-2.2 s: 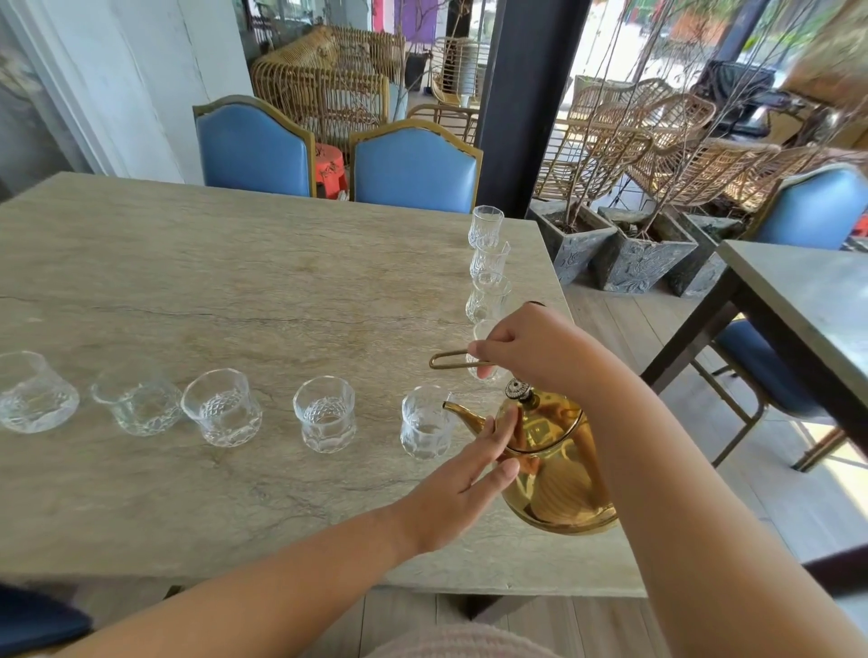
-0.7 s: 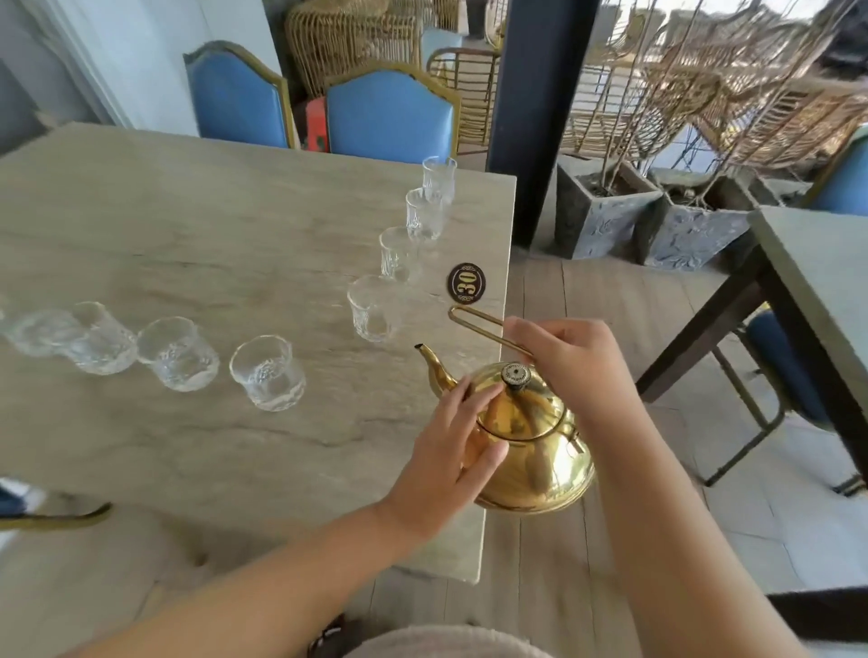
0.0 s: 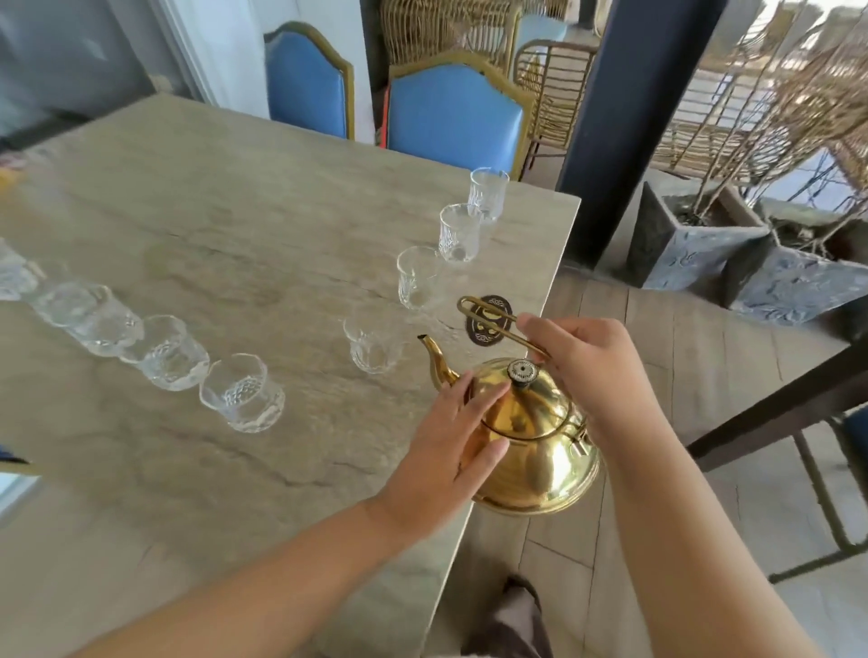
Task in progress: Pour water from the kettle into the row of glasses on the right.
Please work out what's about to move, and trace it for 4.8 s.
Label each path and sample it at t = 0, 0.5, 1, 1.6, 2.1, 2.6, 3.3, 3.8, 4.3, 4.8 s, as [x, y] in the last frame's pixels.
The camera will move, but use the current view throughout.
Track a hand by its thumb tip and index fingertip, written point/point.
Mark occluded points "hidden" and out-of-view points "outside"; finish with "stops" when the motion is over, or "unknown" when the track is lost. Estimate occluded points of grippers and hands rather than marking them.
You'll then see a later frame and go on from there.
gold metal kettle: [529, 438] [607, 378] [557, 336] [515, 301] [494, 289] [493, 290] [495, 290] [494, 294] [495, 298] [500, 298]
left hand: [508, 435]/[513, 381] [582, 389]/[566, 333] [534, 358]/[519, 299] [490, 329]/[464, 278] [473, 317]/[444, 269] [472, 318]/[445, 269] [474, 318]/[447, 267] [471, 323]/[446, 271] [472, 325]/[446, 275] [475, 322]/[454, 274]
right hand: [516, 316]/[541, 367] [561, 274]/[586, 319] [502, 241]/[514, 279] [414, 224]/[425, 256] [381, 225]/[397, 254] [378, 226]/[393, 254] [377, 228]/[394, 255] [376, 231]/[389, 259] [378, 230]/[391, 259] [394, 224]/[404, 255]

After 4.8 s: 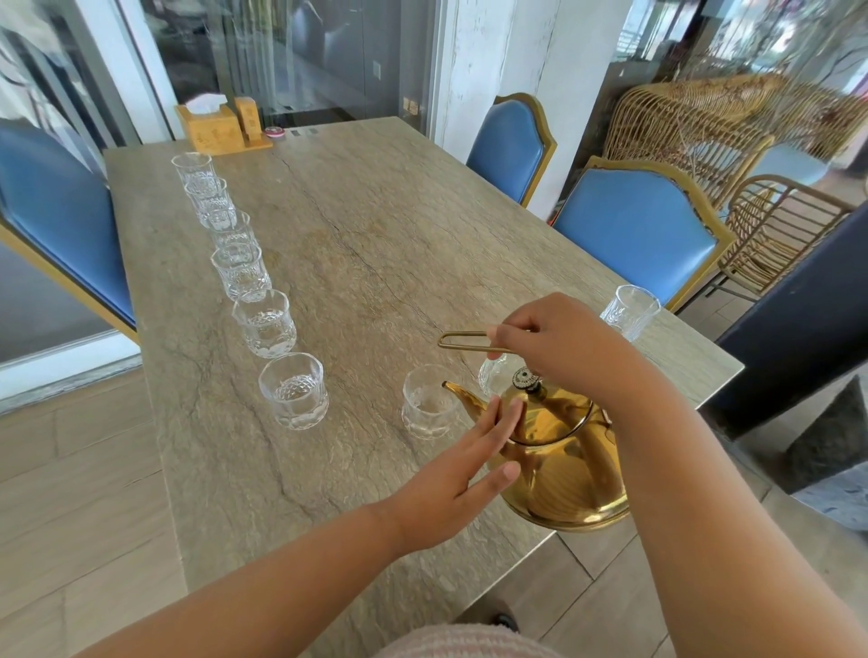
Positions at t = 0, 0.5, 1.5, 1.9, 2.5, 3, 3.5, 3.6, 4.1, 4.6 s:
gold metal kettle: [559, 453] [590, 452] [737, 415] [710, 404] [662, 385] [650, 381] stops
left hand: [521, 460]/[525, 396] [559, 459]/[559, 393] [695, 419]/[688, 366] [675, 417]/[660, 353] [635, 397]/[614, 339] [618, 396]/[606, 340] [623, 389]/[607, 335] [621, 390]/[607, 335] [619, 392]/[605, 336] [615, 394]/[607, 336]
right hand: [484, 322]/[480, 355] [570, 318]/[555, 347] [686, 319]/[687, 323] [648, 298]/[639, 302] [570, 290]/[576, 301] [558, 293]/[566, 299] [555, 289]/[560, 294] stops

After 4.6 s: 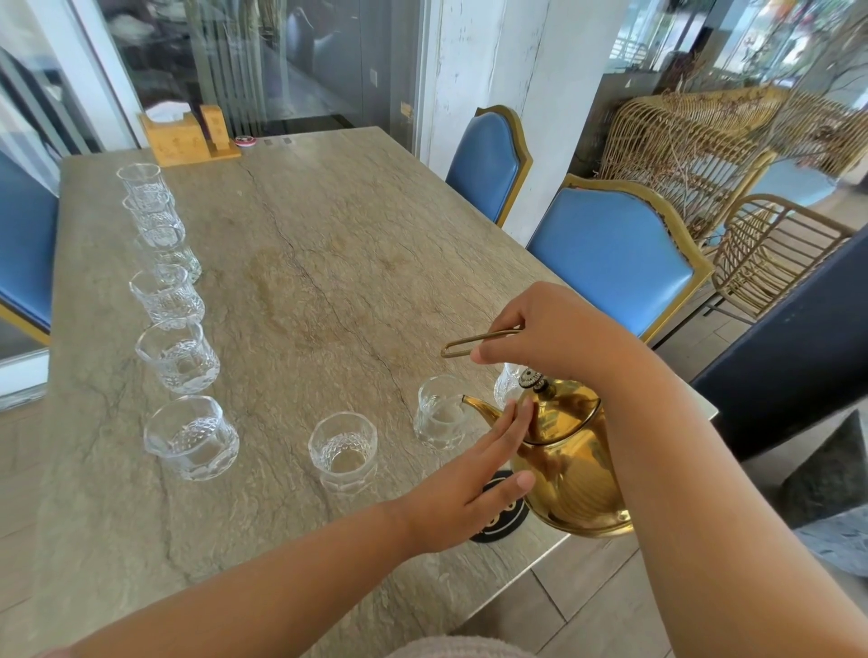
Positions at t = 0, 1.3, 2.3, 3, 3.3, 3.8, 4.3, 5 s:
gold metal kettle: [571, 456] [601, 494] [756, 448] [699, 414] [692, 404] [680, 396] stops
left hand: [532, 469]/[531, 397] [565, 487]/[576, 427] [708, 455]/[697, 398] [664, 435]/[649, 371] [666, 424]/[644, 360] [651, 420]/[632, 353] stops
right hand: [463, 346]/[477, 349] [567, 367]/[570, 368] [705, 349]/[696, 348] [622, 318]/[610, 311] [599, 314]/[588, 309] [582, 313]/[574, 309] stops

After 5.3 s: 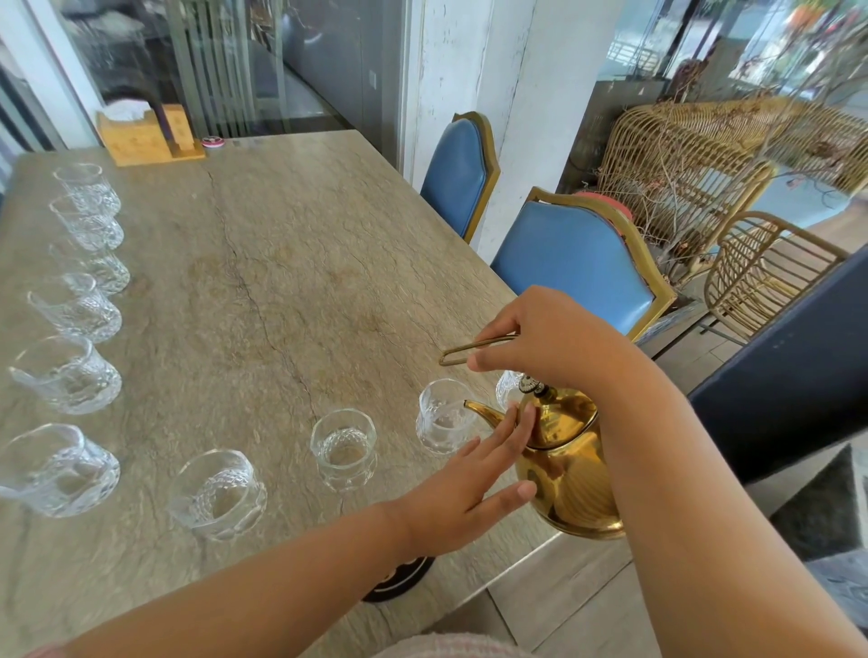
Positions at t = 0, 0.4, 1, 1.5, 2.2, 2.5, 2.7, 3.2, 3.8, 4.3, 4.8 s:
gold metal kettle: [570, 461] [566, 461] [563, 469] [586, 488] [676, 416] [676, 401] [677, 394] [675, 386] [675, 383] stops
left hand: [532, 477]/[532, 399] [535, 479]/[532, 399] [522, 476]/[537, 406] [549, 487]/[569, 420] [636, 440]/[642, 373] [647, 428]/[648, 362] [650, 420]/[640, 356] [646, 415]/[635, 350] [646, 412]/[630, 348] [648, 412]/[634, 348] [654, 409]/[636, 345]
right hand: [461, 354]/[461, 347] [459, 354]/[460, 348] [475, 348]/[475, 343] [555, 352]/[547, 346] [611, 311]/[606, 308] [591, 316]/[586, 316] [584, 318]/[579, 318] [582, 315]/[581, 317] [574, 314]/[567, 314] stops

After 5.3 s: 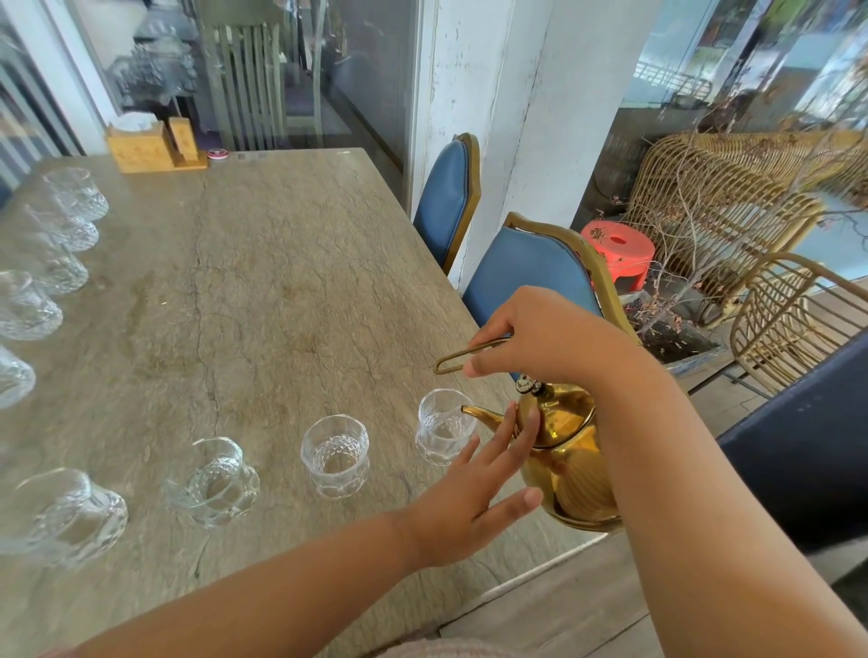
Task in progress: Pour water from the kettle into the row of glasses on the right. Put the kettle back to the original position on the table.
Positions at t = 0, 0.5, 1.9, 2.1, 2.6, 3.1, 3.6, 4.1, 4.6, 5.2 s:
gold metal kettle: [572, 456] [587, 481] outside outside hidden outside outside outside [101, 281] [125, 295]
left hand: [542, 486]/[538, 405] [554, 500]/[561, 426] outside outside unknown
right hand: [457, 357]/[456, 351] [512, 364]/[508, 356] outside outside unknown

